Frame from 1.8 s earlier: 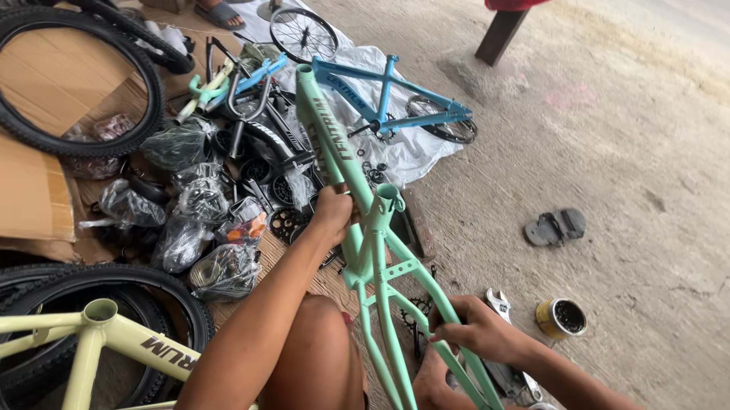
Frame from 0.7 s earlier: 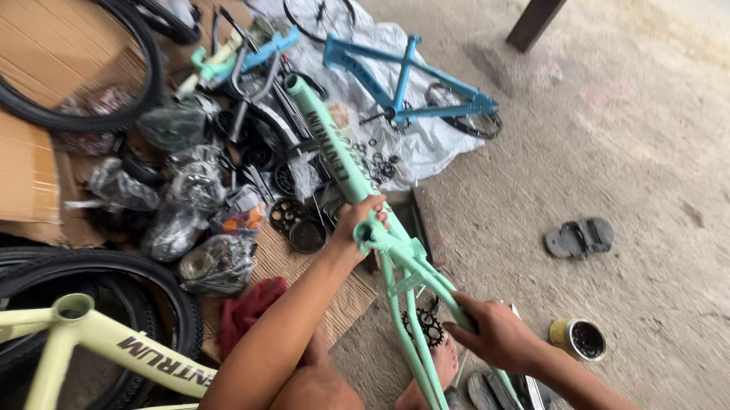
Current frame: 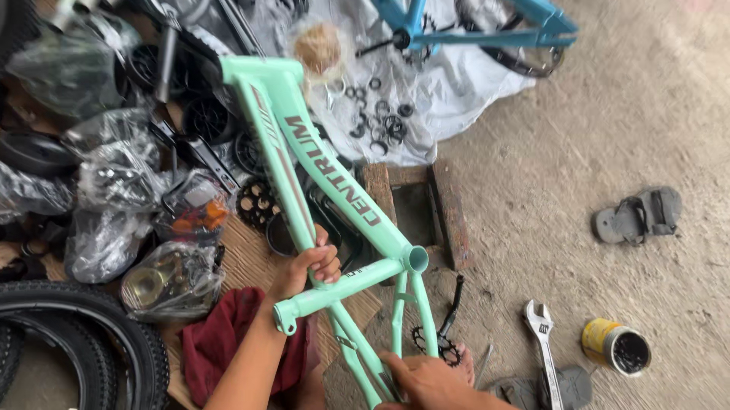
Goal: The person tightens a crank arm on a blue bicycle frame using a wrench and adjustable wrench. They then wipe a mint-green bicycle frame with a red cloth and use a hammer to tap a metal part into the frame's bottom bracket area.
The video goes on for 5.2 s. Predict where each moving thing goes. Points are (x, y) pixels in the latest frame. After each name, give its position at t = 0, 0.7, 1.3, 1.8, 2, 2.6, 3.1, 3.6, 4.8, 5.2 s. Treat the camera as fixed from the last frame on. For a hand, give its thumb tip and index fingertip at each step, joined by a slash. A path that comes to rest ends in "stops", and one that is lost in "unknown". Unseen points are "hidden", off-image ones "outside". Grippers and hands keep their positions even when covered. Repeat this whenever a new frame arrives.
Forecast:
mint-green bicycle frame: (359, 211) (331, 215) (329, 226) (331, 216) stops
silver ring bracket with two arms: (346, 75) (346, 75) (348, 76) (351, 76) (392, 107) (425, 256) (434, 249) (410, 248) (404, 247) (405, 242)
left hand: (323, 251)/(319, 247) (303, 268)/(298, 268) (304, 274)/(299, 277) (303, 267)/(297, 268) (302, 270)/(295, 269) (292, 264)/(286, 262) stops
right hand: outside/(381, 355) (464, 196)/(454, 197) (333, 107)/(336, 94) (361, 91)/(367, 93) (416, 139)/(420, 148) (438, 283)/(428, 285) (443, 275)/(432, 274) (400, 277)/(394, 274) (389, 278)/(400, 272) (393, 277)/(401, 268)

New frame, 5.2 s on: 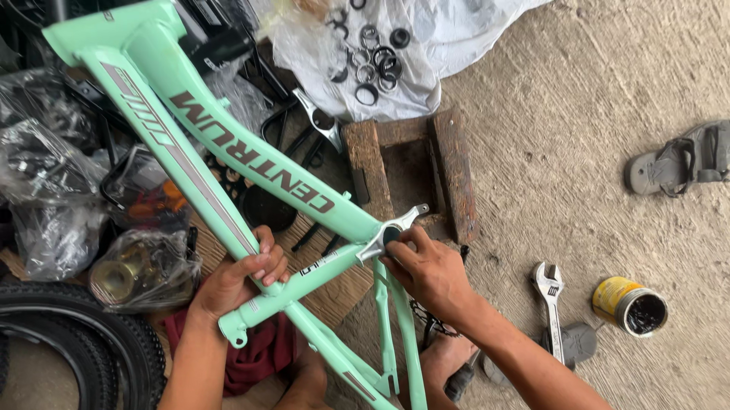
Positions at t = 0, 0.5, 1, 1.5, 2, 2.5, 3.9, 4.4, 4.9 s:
right hand: (383, 261)/(391, 251) (393, 259)/(395, 243) (382, 267)/(385, 254) (389, 269)/(390, 221) (386, 268)/(392, 219) (388, 266)/(394, 217) (389, 232)/(410, 232) (409, 253)/(402, 251) (406, 262)/(405, 246)

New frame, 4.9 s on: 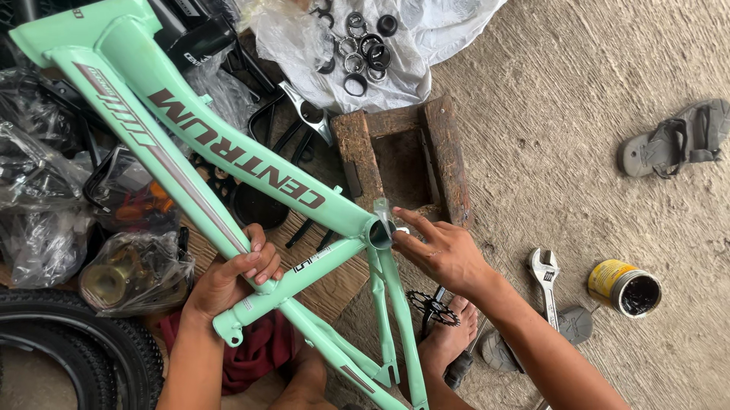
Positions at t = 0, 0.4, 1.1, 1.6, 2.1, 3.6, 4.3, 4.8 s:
mint-green bicycle frame: (293, 188) (295, 189) (296, 188) (295, 188) (295, 189) (282, 187) (353, 159) (344, 170)
silver ring bracket with two arms: (386, 221) (384, 232) (383, 235) (383, 233) (390, 189) (395, 148) (443, 153) (436, 188)
left hand: (256, 257)/(252, 251) (256, 258)/(251, 252) (257, 258)/(253, 252) (257, 258)/(252, 253) (254, 260)/(251, 255) (263, 242)/(265, 240) (317, 209)/(317, 219) (313, 217)/(315, 225)
right hand: (402, 252)/(400, 236) (397, 257)/(389, 248) (392, 253)/(377, 218) (394, 253)/(379, 216) (434, 235)/(415, 203) (393, 175)/(406, 155) (441, 184)/(442, 175) (447, 219)/(448, 208)

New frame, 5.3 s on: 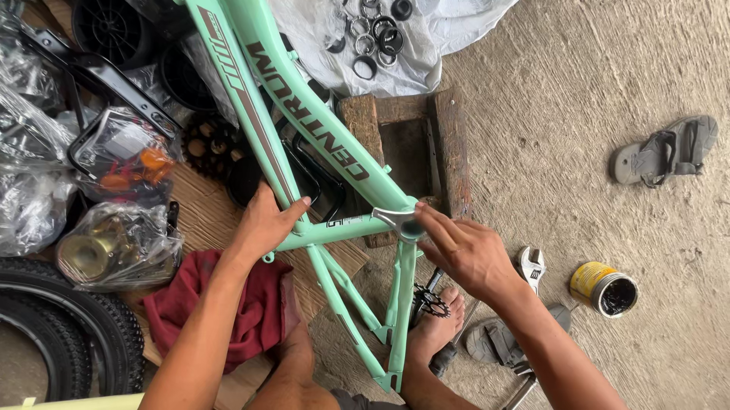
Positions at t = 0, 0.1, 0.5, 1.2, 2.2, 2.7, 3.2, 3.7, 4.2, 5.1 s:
mint-green bicycle frame: (346, 157) (344, 158) (342, 160) (342, 160) (342, 160) (342, 160) (342, 160) (342, 160) (333, 162) (322, 160)
black bearing cup: hidden hidden hidden (423, 274) (412, 228) (411, 230) (409, 229) (409, 230) (402, 229) (388, 225)
left hand: (307, 199)/(283, 180) (306, 202)/(261, 165) (404, 257)/(400, 204) (418, 274)/(424, 254) (403, 230)/(400, 213) (399, 249)/(407, 203) (406, 248)/(414, 212) (406, 249)/(415, 212) (399, 248)/(406, 212) (388, 246)/(391, 208)
right hand: (419, 246)/(418, 218) (423, 246)/(415, 212) (446, 249)/(441, 211) (437, 298)/(442, 273) (427, 240)/(429, 228) (422, 238)/(429, 221) (422, 236)/(427, 221) (421, 235)/(425, 226) (510, 300)/(517, 289) (528, 361)/(557, 358)

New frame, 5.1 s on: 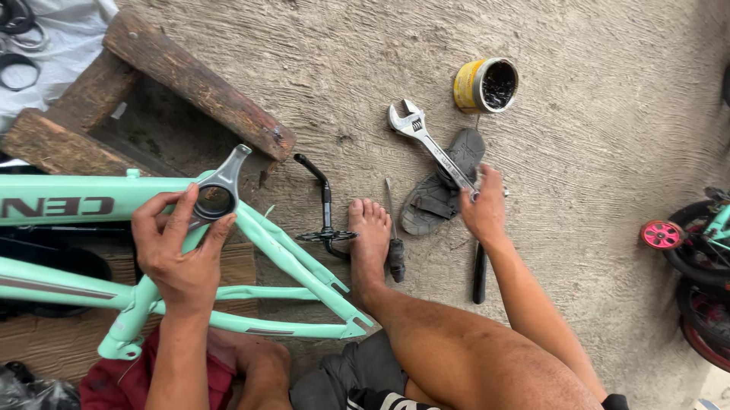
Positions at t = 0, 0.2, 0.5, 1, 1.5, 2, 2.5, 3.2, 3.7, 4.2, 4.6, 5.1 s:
mint-green bicycle frame: (57, 207) (62, 204) (57, 198) (72, 185) (79, 174) (69, 171) (75, 171) (81, 166) stops
silver ring bracket with two arms: (214, 198) (214, 196) (215, 193) (217, 183) (213, 179) (204, 181) (207, 180) (214, 176) stops
black bearing cup: (213, 200) (215, 198) (219, 194) (226, 181) (232, 174) (227, 173) (231, 172) (236, 168) stops
claw hammer: (481, 253) (483, 238) (480, 231) (484, 190) (352, 201) (300, 187) (307, 186) (283, 213) (301, 203) (294, 193) (281, 195) (273, 197)
silver adjustable wrench: (436, 151) (436, 151) (436, 151) (445, 114) (432, 116) stops
worn gray sandal: (443, 186) (443, 186) (443, 186) (423, 171) (409, 174) stops
left hand: (236, 217)/(196, 185) (237, 218)/(198, 185) (240, 211)/(201, 179) (246, 202)/(207, 165) (252, 195)/(215, 159) (249, 194)/(213, 155) (253, 193)/(217, 153) (248, 189)/(218, 153) (253, 187)/(221, 152) (258, 192)/(223, 151) (260, 191)/(223, 146) (261, 190)/(221, 145)
right hand: (466, 189)/(486, 167) (471, 222)/(493, 213) (466, 223)/(470, 223) (478, 191)/(477, 191) (372, 203)/(360, 193) (358, 189)/(329, 164) (362, 190)/(331, 164) (344, 208)/(314, 200) (357, 201)/(328, 185) (350, 190)/(323, 172) (342, 190)/(314, 168) (339, 190)/(310, 170)

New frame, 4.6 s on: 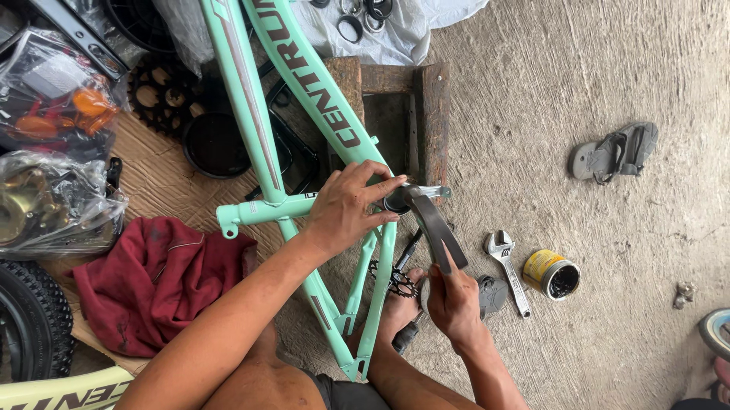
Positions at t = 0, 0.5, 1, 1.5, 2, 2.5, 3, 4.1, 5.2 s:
claw hammer: (441, 248) (440, 245) (439, 242) (437, 239) (459, 250) (449, 256) (453, 251) (447, 256) (427, 250)
left hand: (395, 224)/(404, 181) (395, 224)/(404, 179) (406, 220)/(402, 169) (400, 217)/(401, 158) (400, 217)/(402, 159) (398, 221)/(412, 184) stops
right hand: (434, 270)/(438, 241) (434, 268)/(436, 241) (434, 266)/(434, 236) (435, 267)/(433, 239) (448, 275)/(453, 244) (441, 281)/(438, 269) (445, 272)/(452, 240) (440, 281)/(446, 249) (427, 276)/(425, 250)

